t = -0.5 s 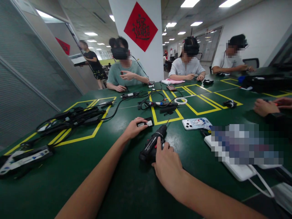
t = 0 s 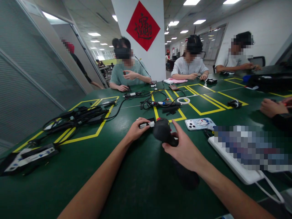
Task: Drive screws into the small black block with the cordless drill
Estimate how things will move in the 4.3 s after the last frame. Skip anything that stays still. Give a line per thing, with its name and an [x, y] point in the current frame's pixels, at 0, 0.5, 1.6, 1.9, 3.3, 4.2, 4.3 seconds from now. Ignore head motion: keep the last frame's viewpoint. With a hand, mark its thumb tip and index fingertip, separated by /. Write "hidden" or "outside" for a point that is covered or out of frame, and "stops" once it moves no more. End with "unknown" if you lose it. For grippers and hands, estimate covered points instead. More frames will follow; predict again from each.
black cordless drill: [170, 143] [182, 143] [181, 149] hidden [179, 149] [178, 151] [176, 152]
right hand: [165, 145]/[170, 123] [171, 142]/[168, 143] [170, 151]/[168, 152] unknown

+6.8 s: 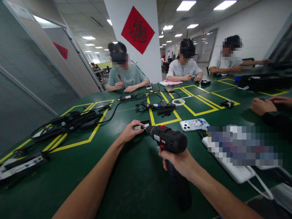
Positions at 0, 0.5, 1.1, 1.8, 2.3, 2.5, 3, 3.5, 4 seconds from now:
black cordless drill: [172, 152] [171, 151] [171, 151] [172, 150] [172, 150] [172, 150] [173, 150] [175, 152] [158, 164]
right hand: [161, 154]/[159, 152] [161, 154]/[159, 152] [160, 155]/[159, 154] [162, 154]/[158, 150] [161, 154]/[158, 154] [162, 154]/[158, 154] [161, 154]/[159, 154] [162, 155]/[157, 153] [164, 170]/[157, 140]

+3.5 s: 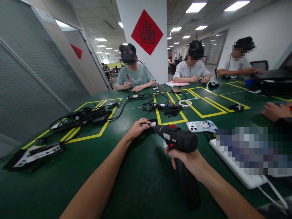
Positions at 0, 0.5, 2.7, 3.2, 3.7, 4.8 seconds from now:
black cordless drill: [182, 151] [164, 162] [168, 168] [168, 168] [168, 168] [189, 155]
right hand: [171, 152]/[166, 149] [172, 167]/[166, 138] unknown

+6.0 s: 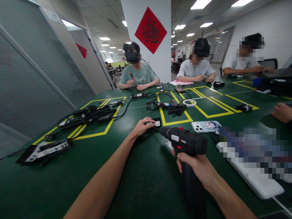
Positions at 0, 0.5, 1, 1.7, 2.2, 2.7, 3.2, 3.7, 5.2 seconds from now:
black cordless drill: [188, 153] [187, 152] [187, 152] [173, 156] [168, 157] [176, 154] stops
right hand: [178, 153]/[174, 155] [178, 154]/[173, 154] [178, 154]/[173, 154] [166, 159]/[168, 135] [163, 164]/[169, 133] [169, 158]/[166, 155] [170, 157]/[167, 153] [170, 157]/[166, 152] [168, 157]/[167, 155]

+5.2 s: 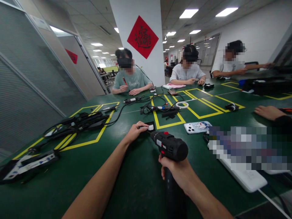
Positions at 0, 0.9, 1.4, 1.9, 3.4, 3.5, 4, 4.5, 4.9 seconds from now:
black cordless drill: [172, 157] [172, 157] [173, 157] [173, 158] [174, 156] [174, 156] [175, 157] [163, 166] [163, 159]
left hand: [147, 128]/[149, 126] [148, 129]/[149, 127] [148, 129]/[149, 127] [148, 130]/[149, 126] [147, 129]/[149, 126] [147, 129]/[149, 126] [148, 130]/[149, 126] [149, 132]/[149, 123] [149, 135]/[150, 124]
right hand: [160, 160]/[160, 158] [160, 160]/[159, 160] [162, 159]/[160, 160] [162, 159]/[160, 161] [164, 159]/[161, 160] [164, 159]/[162, 160] [166, 159]/[162, 159] [171, 169]/[165, 142] [167, 171]/[167, 141]

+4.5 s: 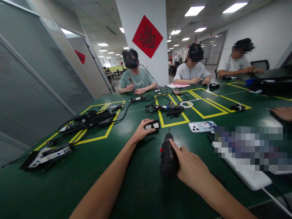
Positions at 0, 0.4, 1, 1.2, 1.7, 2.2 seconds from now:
black cordless drill: [171, 159] [170, 153] [170, 159] stops
small black block with white top: [152, 125] [153, 125] [153, 125] [159, 126] [153, 124] [154, 125]
left hand: [155, 130]/[154, 121] [155, 132]/[155, 122] [155, 128]/[155, 121] [164, 130]/[166, 123] [154, 129]/[155, 120] [156, 132]/[154, 125]
right hand: [177, 164]/[171, 139] [172, 165]/[173, 138] [154, 150]/[163, 127] [163, 114]/[156, 120] [165, 121]/[162, 119] [161, 123]/[159, 120]

